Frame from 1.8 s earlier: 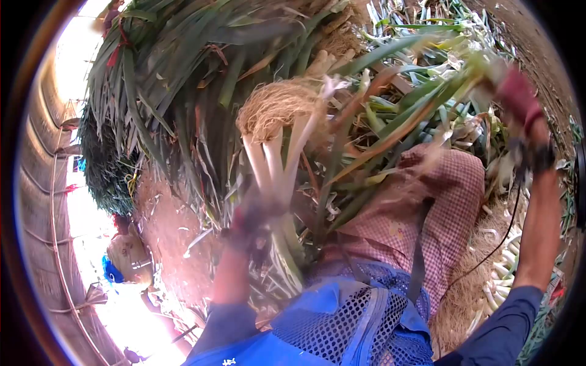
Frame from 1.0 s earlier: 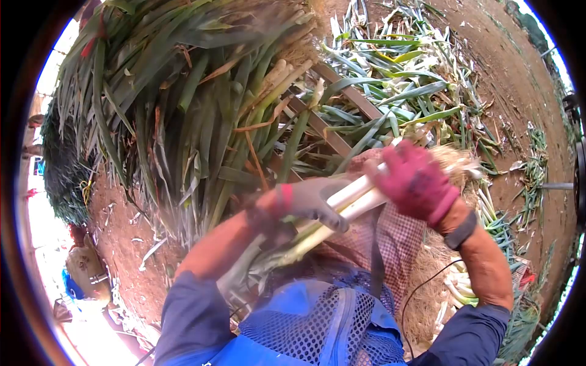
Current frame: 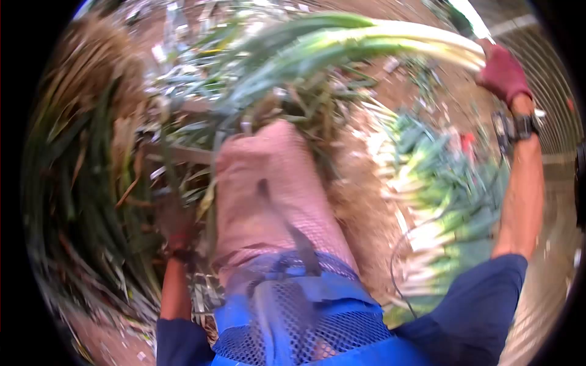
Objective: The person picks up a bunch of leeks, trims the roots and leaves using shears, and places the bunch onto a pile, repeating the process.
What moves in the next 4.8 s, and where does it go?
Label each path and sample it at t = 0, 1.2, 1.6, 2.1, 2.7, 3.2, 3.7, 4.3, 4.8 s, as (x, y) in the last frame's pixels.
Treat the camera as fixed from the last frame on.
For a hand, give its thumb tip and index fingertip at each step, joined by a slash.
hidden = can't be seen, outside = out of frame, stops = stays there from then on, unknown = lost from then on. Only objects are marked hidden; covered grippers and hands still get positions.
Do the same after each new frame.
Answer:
bunch of peeled leeks: (385, 38) (440, 233) (413, 177) (413, 177) (413, 177) (413, 177) hidden hidden hidden
dark handheld trimming tool: hidden hidden hidden hidden hidden hidden hidden (323, 134) (275, 116)
left hand: (189, 204)/(171, 189) (189, 203)/(173, 190) (210, 193)/(197, 180) (203, 166)/(202, 157) (189, 215)/(175, 204) (209, 254)/(204, 247) (217, 263)/(211, 257) (206, 241)/(194, 234) (198, 226)/(191, 209)
right hand: (487, 70)/(477, 43) (439, 259)/(441, 251) (401, 188)/(401, 183) (348, 186)/(349, 183) (326, 200)/(328, 192) (314, 194)/(322, 187) (306, 178)/(305, 175) (327, 140)/(329, 145) (292, 139)/(291, 126)

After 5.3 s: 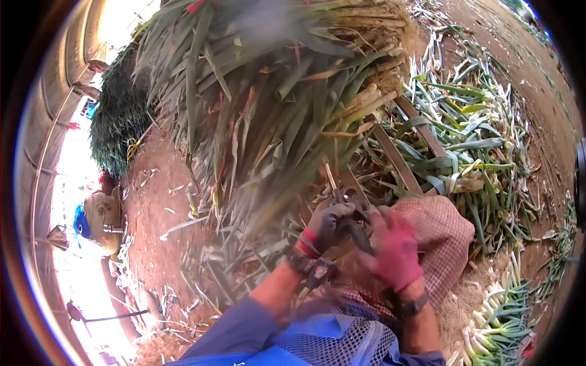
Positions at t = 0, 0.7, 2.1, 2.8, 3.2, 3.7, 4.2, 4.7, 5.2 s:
dark handheld trimming tool: (353, 218) (370, 210) (383, 169) (401, 171) (384, 185) (376, 203) (379, 180) (394, 164) (390, 168)
leek with tan stalk: hidden hidden (380, 131) (409, 157) (400, 170) stops
left hand: (353, 214)/(356, 205) (298, 198)/(278, 165) (360, 168)/(356, 153) (376, 208)/(368, 195) (342, 138)/(335, 124) (343, 203)/(336, 195) (354, 172)/(348, 159) (361, 175)/(348, 165) (366, 187)/(353, 178)
right hand: (366, 242)/(377, 205) (363, 231)/(380, 203) (379, 184)/(393, 163) (395, 188)/(412, 165) (377, 203)/(397, 177) (372, 222)/(386, 191) (377, 193)/(390, 168) (390, 174)/(404, 156) (387, 180)/(399, 159)

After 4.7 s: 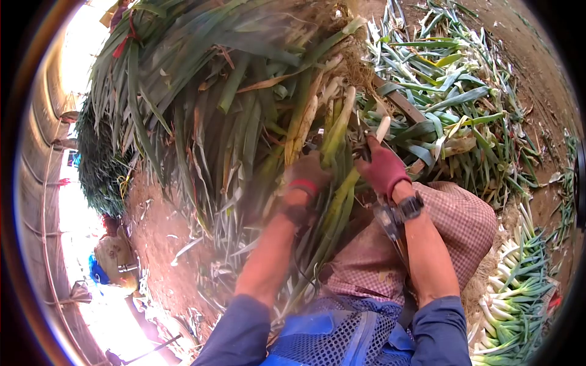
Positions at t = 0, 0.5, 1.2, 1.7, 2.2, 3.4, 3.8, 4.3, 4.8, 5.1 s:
dark handheld trimming tool: (363, 146) (360, 153) (386, 181) (367, 193) (390, 205) (314, 149) (314, 161) (322, 238) (324, 214) (324, 182)
slender white leek: (339, 128) (341, 134) (420, 169) (400, 172) stops
left hand: (331, 166)/(316, 158) (339, 178)/(325, 170) (382, 221)/(374, 210) (342, 197)/(339, 184) (280, 29)/(295, 21) (292, 188)/(274, 176) (297, 186)/(278, 169) (296, 191)/(279, 180) stops
right hand: (360, 160)/(374, 134) (358, 168)/(368, 140) (381, 201)/(391, 168) (369, 217)/(378, 179) (383, 232)/(398, 196) (313, 165)/(324, 135) (313, 177)/(323, 145) (326, 259)/(328, 221) (324, 243)/(332, 209) (325, 205)/(332, 170)

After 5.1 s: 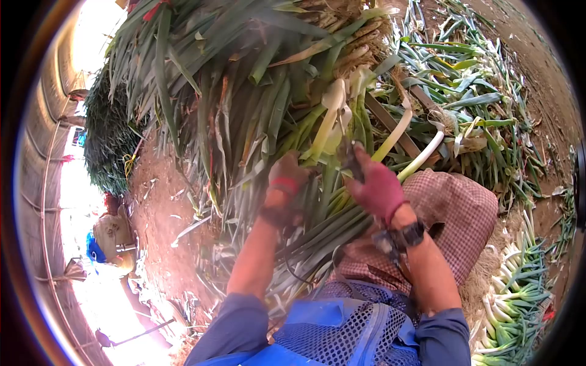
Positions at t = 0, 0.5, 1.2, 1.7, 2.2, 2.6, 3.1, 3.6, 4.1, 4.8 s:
dark handheld trimming tool: (351, 157) (369, 199) (376, 161) (418, 173) (335, 161) (352, 117) (363, 134) (385, 156) (420, 155) (370, 159)
thick white leek: (325, 128) (336, 86) (417, 140) (421, 138) (419, 112) stops
pale green leek: hidden hidden hidden hidden (324, 103) (327, 98) (337, 106) (367, 139) (432, 124) (432, 124)
left hand: (319, 166)/(298, 157) (316, 131)/(313, 120) (367, 210)/(367, 188) (386, 177)/(387, 161) (305, 129)/(302, 120) (316, 129)/(303, 113) (322, 154)/(312, 140) (347, 179)/(339, 163) (379, 140)/(378, 137) (348, 144)/(341, 140)
right hand: (351, 180)/(358, 147) (369, 223)/(373, 182) (380, 195)/(380, 167) (413, 196)/(423, 158) (334, 179)/(341, 148) (347, 127)/(358, 107) (358, 145)/(370, 119) (380, 175)/(389, 143) (416, 173)/(426, 140) (374, 170)/(375, 140)

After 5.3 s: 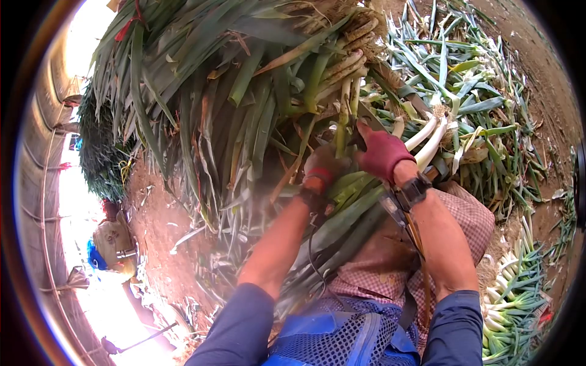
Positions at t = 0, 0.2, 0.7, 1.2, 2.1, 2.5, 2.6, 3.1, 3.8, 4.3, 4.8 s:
dark handheld trimming tool: (359, 135) (365, 182) (369, 168) (369, 141) (396, 224) (408, 199) (397, 167) (417, 156) (376, 130) (374, 114) (372, 131)
leek with cream stalk: (342, 124) (343, 125) (343, 124) (349, 134) (356, 124) (383, 143) (394, 134) (393, 145) (388, 111) stops
thin yellow-green leek: hidden hidden hidden hidden hidden (356, 116) (356, 116) (356, 116) (357, 98) (363, 106) (361, 123)
left hand: (348, 158)/(339, 152) (348, 155)/(342, 152) (346, 161)/(340, 154) (356, 173)/(343, 171) (353, 165)/(347, 159) (375, 192)/(369, 182) (378, 195)/(372, 187) (367, 173)/(371, 166) (357, 132)/(350, 126) (363, 134)/(352, 121) (347, 167)/(347, 142)
right hand: (360, 151)/(361, 122) (370, 197)/(369, 167) (370, 181)/(374, 151) (371, 160)/(377, 127) (398, 248)/(404, 203) (409, 226)/(413, 187) (397, 190)/(401, 155) (415, 177)/(415, 143) (375, 144)/(377, 119) (373, 127)/(378, 100) (368, 144)/(379, 121)

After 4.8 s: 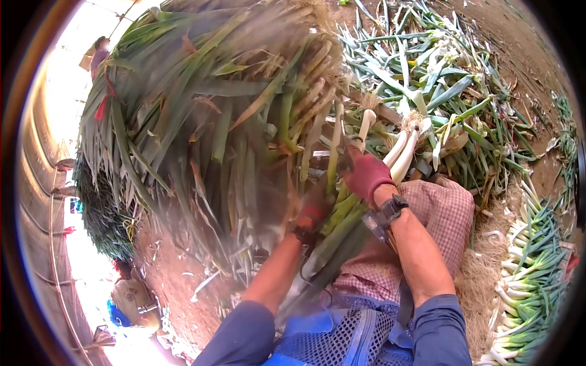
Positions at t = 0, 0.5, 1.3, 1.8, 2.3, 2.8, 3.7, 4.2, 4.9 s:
dark handheld trimming tool: (346, 156) (366, 163) (346, 208) (332, 220) (326, 223) (310, 233) (293, 170) (301, 201) (310, 203)
leek with cream stalk: (363, 131) (403, 148) (372, 152) stops
thin yellow-green leek: (334, 151) (390, 139) (362, 148) stops
leek with yellowish stalk: hidden hidden hidden (275, 150) (275, 150) (275, 150) (271, 150) (276, 165) (274, 166)
left hand: (333, 192)/(328, 169) (349, 199)/(348, 186) (272, 193)/(257, 181) (285, 232)/(269, 218) (186, 202)/(171, 180) (252, 199)/(246, 184) (284, 182)/(269, 179) (290, 206)/(273, 199) (283, 212)/(272, 202)
right hand: (345, 169)/(351, 144) (361, 179)/(371, 148) (345, 232)/(350, 191) (339, 237)/(340, 197) (330, 241)/(332, 202) (316, 252)/(314, 211) (296, 191)/(298, 154) (308, 222)/(307, 183) (315, 223)/(314, 185)

